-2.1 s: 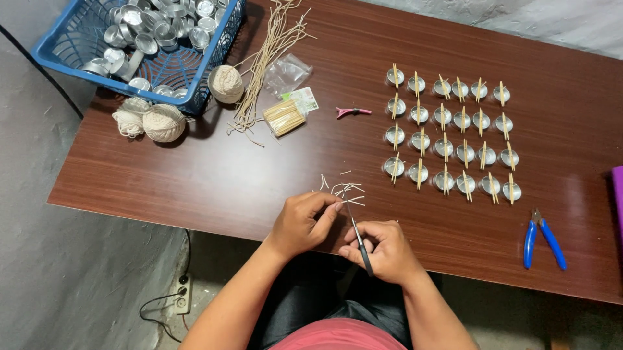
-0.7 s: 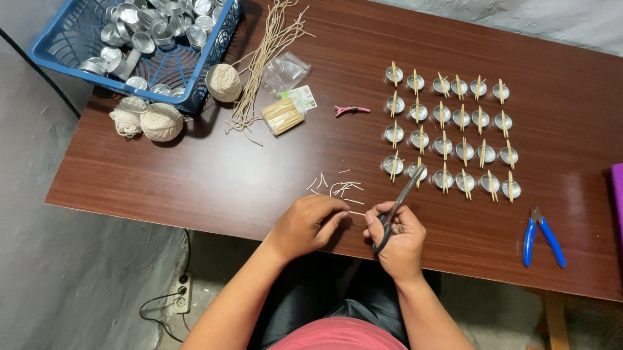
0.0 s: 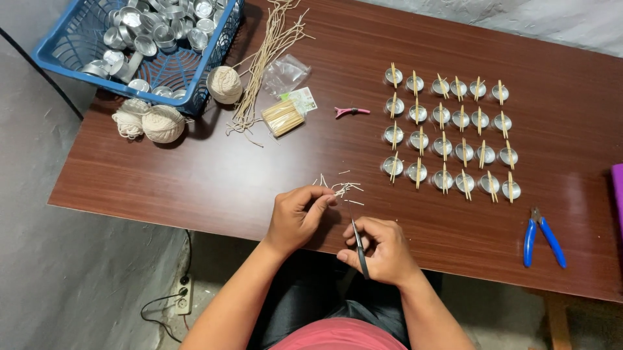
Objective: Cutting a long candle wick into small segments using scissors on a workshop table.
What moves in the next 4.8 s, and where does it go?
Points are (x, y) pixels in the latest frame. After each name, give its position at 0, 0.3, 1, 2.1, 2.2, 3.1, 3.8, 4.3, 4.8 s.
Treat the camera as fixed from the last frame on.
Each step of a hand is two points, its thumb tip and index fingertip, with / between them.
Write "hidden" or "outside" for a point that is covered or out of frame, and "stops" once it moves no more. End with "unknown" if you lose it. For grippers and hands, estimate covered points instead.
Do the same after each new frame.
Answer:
black-handled scissors: (358, 243) (359, 243) (360, 237) (372, 221) (385, 220) (435, 231) stops
left hand: (332, 194)/(335, 195) (330, 194)/(335, 194) (336, 198)/(339, 199) (316, 186)/(326, 184) (321, 190)/(328, 185) (320, 190)/(327, 176) (345, 211)/(316, 172) (305, 184)/(282, 150) (359, 212)/(348, 169)
right hand: (338, 254)/(347, 238) (339, 256)/(346, 240) (342, 249)/(347, 239) (358, 242)/(367, 217) (374, 239)/(390, 214) (414, 242)/(438, 240) stops

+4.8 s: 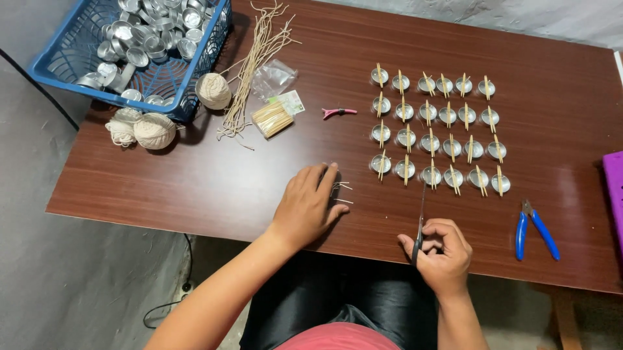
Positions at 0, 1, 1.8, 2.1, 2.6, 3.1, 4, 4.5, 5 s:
black-handled scissors: (421, 226) (420, 225) (419, 224) (420, 228) (380, 243) (382, 249) (566, 221) stops
bunch of short wick segments: (338, 188) (311, 150) (302, 151) (303, 152) (303, 152) (303, 152) (313, 151) stops
left hand: (348, 209)/(334, 167) (313, 158)/(311, 143) (301, 161)/(280, 160) (362, 234)/(345, 203) (397, 274)/(395, 242) (395, 296)/(393, 246) (303, 156)/(312, 146) (313, 157)/(311, 137) (314, 151)/(305, 154)
right hand: (402, 237)/(425, 234) (400, 239)/(424, 235) (401, 238)/(423, 234) (400, 242)/(424, 235) (367, 269)/(391, 257) (375, 276)/(390, 258) (571, 241)/(573, 229) (536, 228)/(535, 223) (421, 234)/(423, 230)

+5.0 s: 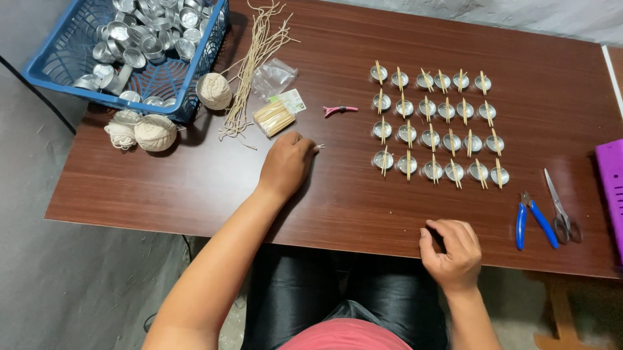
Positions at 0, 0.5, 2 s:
left hand: (317, 148)/(308, 152) (317, 146)/(305, 150) (300, 142)/(298, 144)

